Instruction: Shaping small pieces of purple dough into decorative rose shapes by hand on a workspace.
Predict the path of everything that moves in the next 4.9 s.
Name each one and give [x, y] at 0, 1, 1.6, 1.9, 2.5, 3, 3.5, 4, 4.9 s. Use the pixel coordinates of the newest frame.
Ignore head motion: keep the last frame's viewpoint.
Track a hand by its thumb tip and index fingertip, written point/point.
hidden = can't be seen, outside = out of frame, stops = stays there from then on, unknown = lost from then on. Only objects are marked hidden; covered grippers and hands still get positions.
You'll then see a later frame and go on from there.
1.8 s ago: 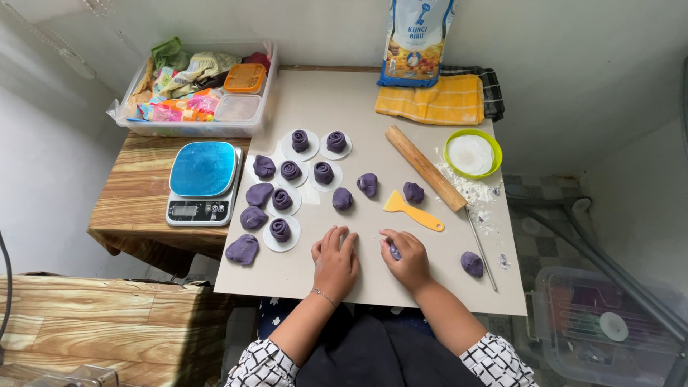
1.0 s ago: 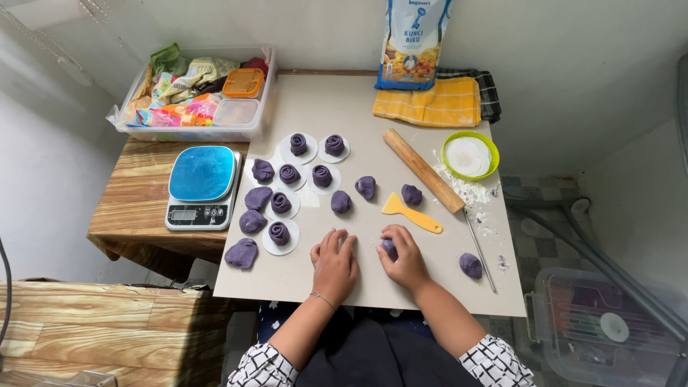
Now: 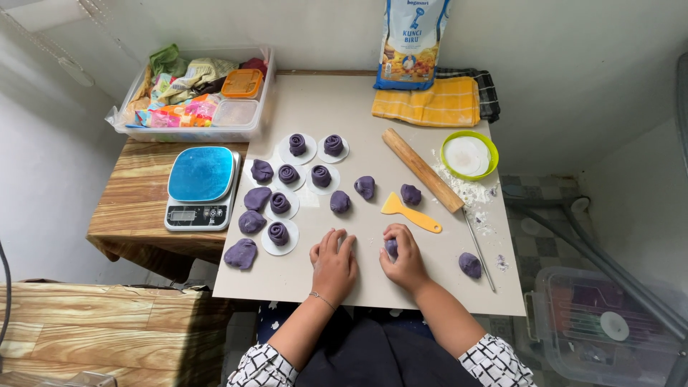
right hand: [382, 246]/[387, 240] [384, 241]/[398, 263] [374, 247]/[377, 233] [380, 242]/[383, 251] [376, 242]/[378, 234] [372, 248]/[381, 253] [378, 244]/[393, 263] [370, 248]/[371, 248] [392, 257]/[386, 244]

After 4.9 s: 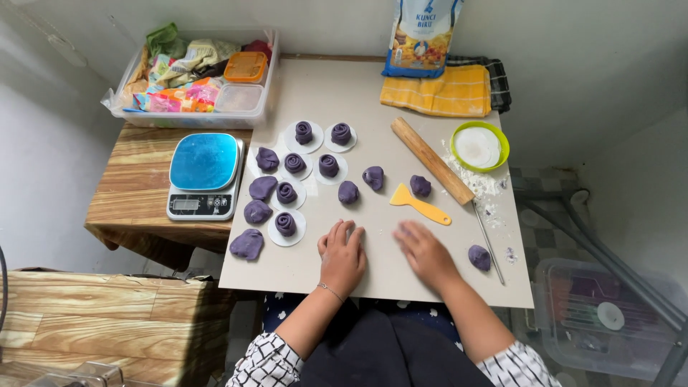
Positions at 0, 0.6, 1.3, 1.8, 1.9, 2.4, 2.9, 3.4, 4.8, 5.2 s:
right hand: [402, 248]/[395, 235] [387, 250]/[390, 231] [385, 240]/[389, 218] [389, 233]/[391, 215] [372, 230]/[371, 211] [393, 255]/[392, 235] [388, 246]/[389, 230] [381, 238]/[384, 239] [465, 189]/[484, 185] [406, 237]/[400, 237]

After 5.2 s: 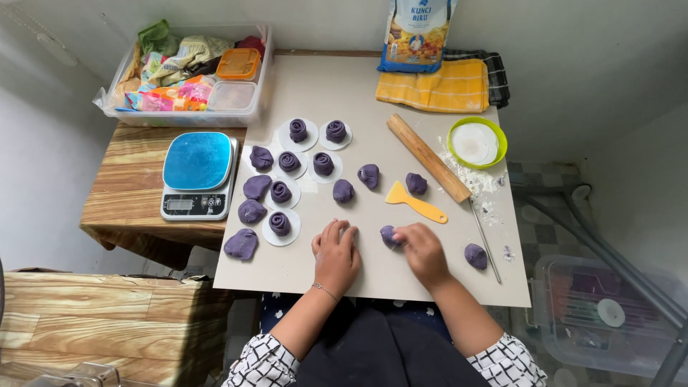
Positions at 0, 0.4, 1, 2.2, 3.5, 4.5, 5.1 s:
right hand: [400, 236]/[394, 237] [392, 238]/[397, 221] [391, 242]/[386, 237] [383, 242]/[379, 226] [377, 246]/[376, 221] [385, 239]/[382, 223] [380, 238]/[379, 221]

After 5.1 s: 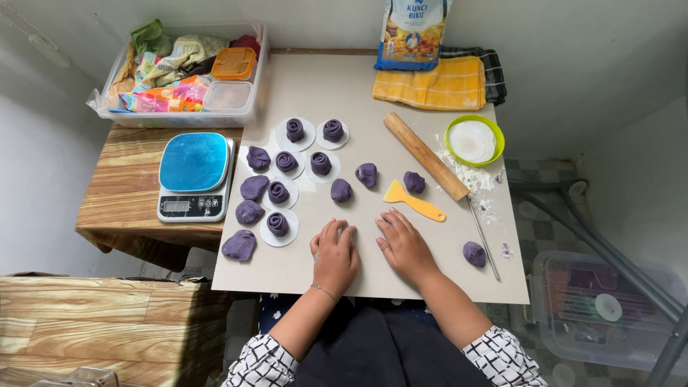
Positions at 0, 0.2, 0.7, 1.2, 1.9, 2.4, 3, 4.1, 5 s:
purple dough ball: hidden hidden hidden [390, 240] [393, 241] [395, 241] [402, 248] [399, 247] [396, 239]
right hand: [378, 239]/[377, 221] [376, 243]/[374, 225] [376, 240]/[378, 224] [383, 243]/[383, 229] [390, 237]/[407, 261] [384, 239]/[388, 226] [382, 239]/[389, 244] [384, 238]/[389, 242] [385, 239]/[396, 230]

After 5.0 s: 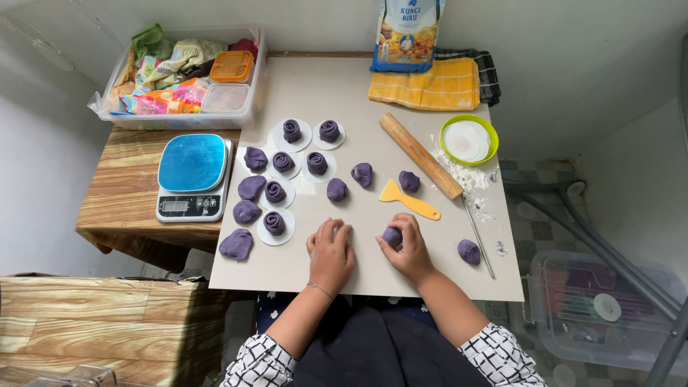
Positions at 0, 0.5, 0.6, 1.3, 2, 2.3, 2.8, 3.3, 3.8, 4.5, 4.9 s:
purple dough ball: [391, 236] [396, 230] [394, 235] [392, 232] [393, 232] [394, 232] [392, 231] [388, 233] [376, 239] [394, 234] [393, 236]
right hand: [381, 237]/[392, 227] [392, 229]/[389, 223] [381, 233]/[387, 225] [385, 232]/[386, 224] [387, 230]/[386, 222] [388, 230]/[385, 221] [383, 232]/[385, 222] [383, 237]/[379, 221] [373, 240]/[373, 215] [386, 233]/[389, 222] [372, 240]/[386, 251]

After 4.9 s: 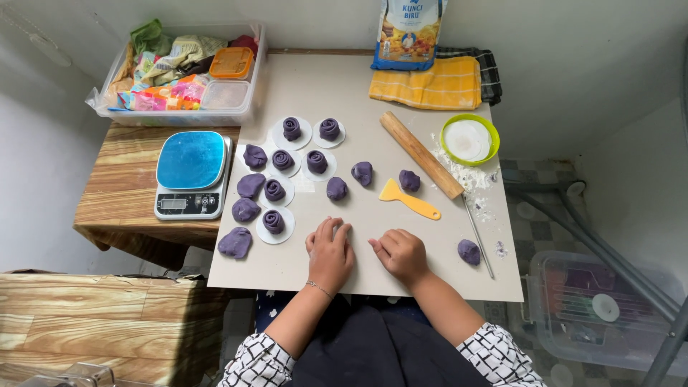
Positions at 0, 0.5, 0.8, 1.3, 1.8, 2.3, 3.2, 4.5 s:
purple dough ball: [392, 236] [390, 240] [382, 245] [386, 248] [389, 251] [392, 243] [387, 244] [387, 239]
right hand: [370, 240]/[385, 251] [377, 240]/[387, 234] [370, 243]/[372, 230] [375, 237]/[374, 234] [371, 242]/[387, 254] [375, 241]/[388, 242] [375, 238]/[379, 235] [374, 240]/[385, 230]

